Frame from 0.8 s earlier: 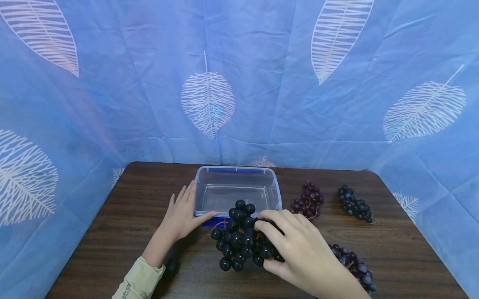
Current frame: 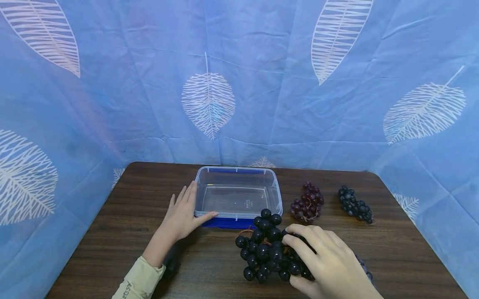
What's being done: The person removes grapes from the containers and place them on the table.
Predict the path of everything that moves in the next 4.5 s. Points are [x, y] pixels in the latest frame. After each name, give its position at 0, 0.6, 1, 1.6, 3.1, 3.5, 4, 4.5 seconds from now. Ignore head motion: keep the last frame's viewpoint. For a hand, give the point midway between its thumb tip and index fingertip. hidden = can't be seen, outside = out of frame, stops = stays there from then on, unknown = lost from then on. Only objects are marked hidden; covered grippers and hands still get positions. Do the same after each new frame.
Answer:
large bunch of black grapes: [275, 252] [304, 246] [322, 244] [347, 243] [375, 230] [376, 229] [378, 230] [374, 236]
right hand: [288, 257] [319, 253] [337, 253] [363, 249] [381, 233] [391, 235] [390, 235] [385, 240]

